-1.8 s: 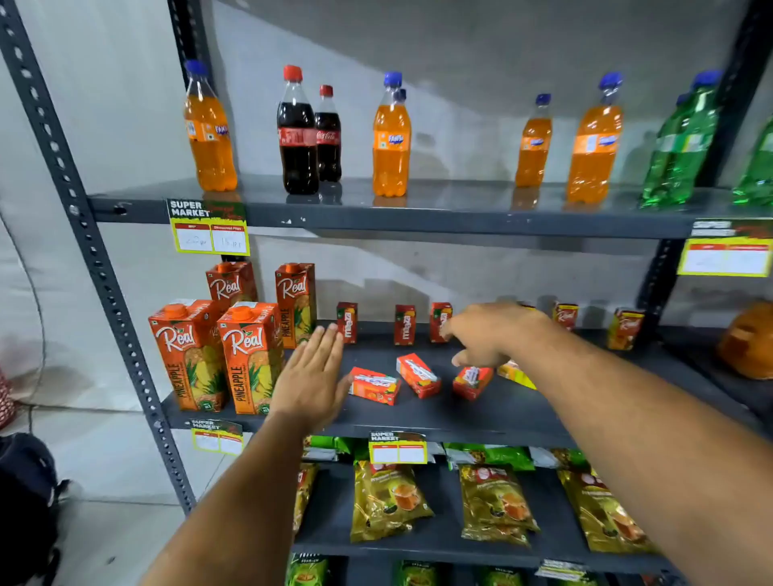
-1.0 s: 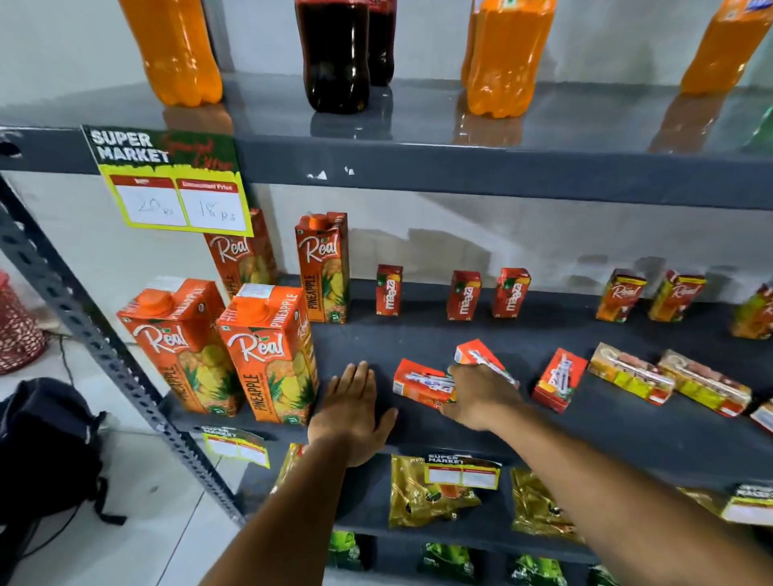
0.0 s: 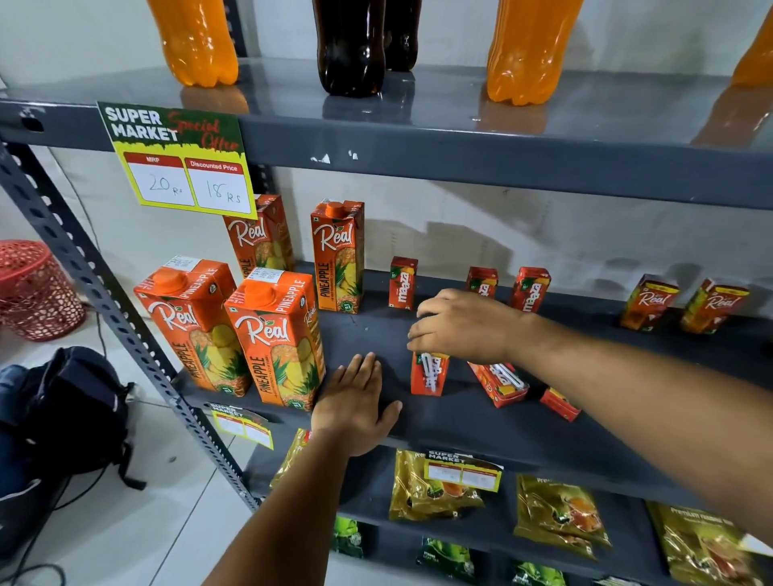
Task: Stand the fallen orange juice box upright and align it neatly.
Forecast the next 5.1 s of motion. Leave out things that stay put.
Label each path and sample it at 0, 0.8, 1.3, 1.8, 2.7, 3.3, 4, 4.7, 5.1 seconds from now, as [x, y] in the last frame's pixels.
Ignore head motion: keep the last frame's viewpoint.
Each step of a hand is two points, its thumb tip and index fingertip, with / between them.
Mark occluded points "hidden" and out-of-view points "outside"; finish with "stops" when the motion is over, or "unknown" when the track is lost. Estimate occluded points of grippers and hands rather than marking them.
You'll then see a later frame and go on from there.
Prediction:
small orange Maaza juice box: [499, 382] [495, 370] [494, 354] [491, 366] [495, 361] stops
small orange Maaza juice box: [560, 402] [560, 402] [560, 402] [560, 402] [560, 402] [579, 381] [558, 372] [550, 365] [550, 365]
left hand: [397, 398]/[376, 356] [397, 398]/[375, 355] [396, 398]/[374, 355] [398, 398]/[374, 356] [396, 398]/[374, 356] [395, 398]/[374, 357] [396, 399]/[374, 357] [395, 399]/[373, 360] [484, 476]/[471, 435]
right hand: [441, 338]/[408, 340] [487, 379]/[525, 372] [523, 364]/[504, 336] [506, 345]/[471, 341] [546, 345]/[584, 341] [551, 401]/[592, 405] [579, 353]/[537, 348] [532, 336]/[567, 328] outside

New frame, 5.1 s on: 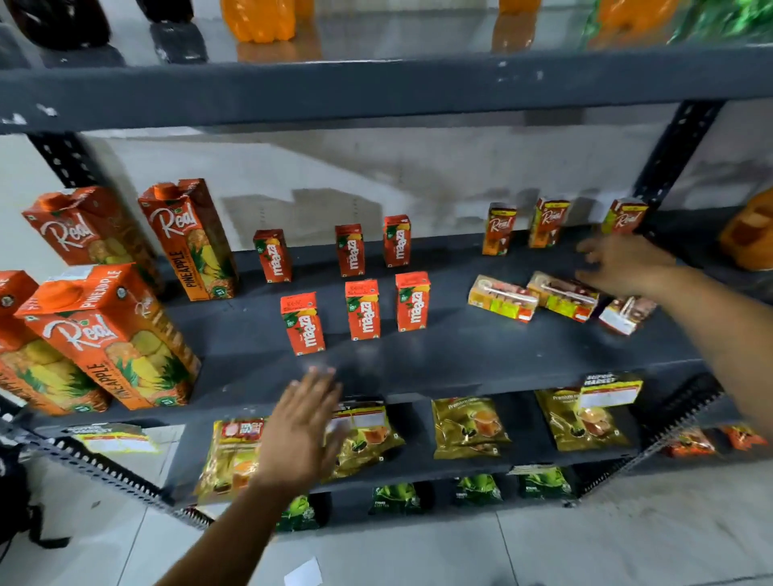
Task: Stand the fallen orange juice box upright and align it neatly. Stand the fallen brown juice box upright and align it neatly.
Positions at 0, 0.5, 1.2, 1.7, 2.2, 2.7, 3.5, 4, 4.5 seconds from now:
small brown Real juice box: [627, 313] [629, 313] [650, 266] stops
small brown Real juice box: [563, 296] [563, 296] [563, 296] [563, 296] [563, 296] [563, 296] [553, 294] [580, 280] [581, 278]
left hand: [358, 415]/[349, 383] [511, 348]/[474, 319] stops
right hand: [585, 277]/[586, 255] [649, 320]/[607, 291] [614, 278]/[647, 269] [618, 288]/[646, 260] [642, 266]/[635, 251] [669, 260]/[619, 249] [564, 316]/[570, 297] [592, 270]/[570, 266] [603, 258]/[565, 253]

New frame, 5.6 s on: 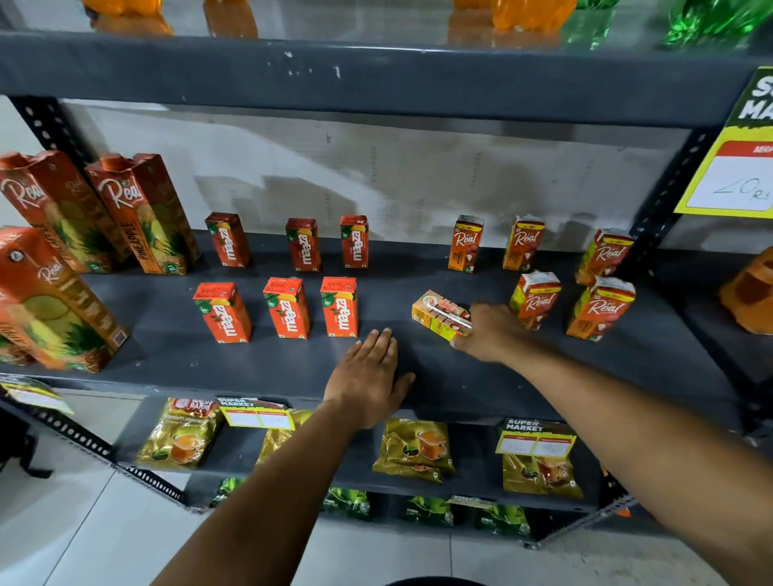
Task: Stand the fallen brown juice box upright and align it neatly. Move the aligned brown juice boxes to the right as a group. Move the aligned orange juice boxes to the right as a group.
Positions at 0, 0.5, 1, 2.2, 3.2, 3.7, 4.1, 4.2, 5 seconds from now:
small brown Real juice box: [600, 308] [600, 308] [600, 308] [600, 308] [576, 323] [605, 366] [605, 374] [605, 375] [610, 380]
small brown Real juice box: [533, 300] [533, 300] [533, 300] [533, 300] [535, 322] [560, 364] [564, 373] [565, 374] [572, 377]
small brown Real juice box: [443, 317] [464, 302] [463, 308] [462, 302] [499, 317] [521, 357] [525, 367] [525, 368] [531, 375]
left hand: [410, 371]/[392, 332] [410, 372]/[393, 333] [411, 371]/[393, 332] [468, 334]/[444, 298] [516, 353]/[508, 316] [543, 399]/[520, 351] [546, 409]/[519, 358] [546, 409]/[522, 360] [483, 424]/[422, 336]
right hand: [451, 344]/[470, 325] [483, 281]/[460, 274] [479, 287]/[443, 281] [616, 339]/[628, 291] [549, 365]/[548, 324] [568, 407]/[576, 369] [572, 414]/[575, 376] [573, 414]/[575, 377] [640, 473]/[682, 403]

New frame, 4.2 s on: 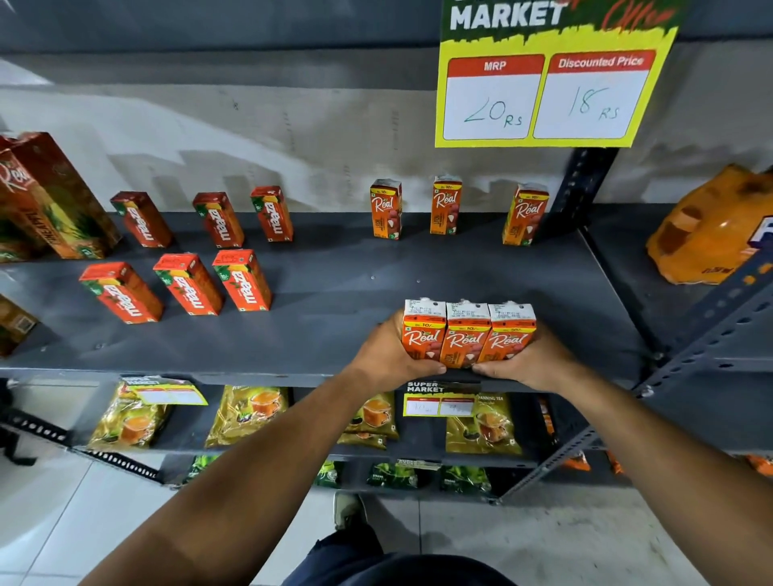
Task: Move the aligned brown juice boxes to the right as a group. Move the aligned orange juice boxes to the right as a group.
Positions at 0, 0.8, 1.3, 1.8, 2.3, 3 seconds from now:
small orange Maaza juice box: [121, 292] [121, 292] [121, 292] [164, 284] [129, 317] [115, 324]
small orange Maaza juice box: [188, 284] [188, 284] [188, 284] [202, 286] [169, 322] [157, 326]
small orange Maaza juice box: [243, 279] [243, 279] [243, 279] [230, 280] [199, 321] [187, 325]
left hand: [445, 370]/[427, 323] [358, 387]/[307, 304] [94, 302]/[52, 263] [178, 313]/[187, 283] [143, 348]/[159, 319] [134, 355]/[148, 322]
right hand: [473, 373]/[475, 337] [516, 426]/[564, 355] [239, 301]/[262, 238] [199, 314]/[221, 281] [166, 361]/[188, 302] [165, 366]/[171, 295]

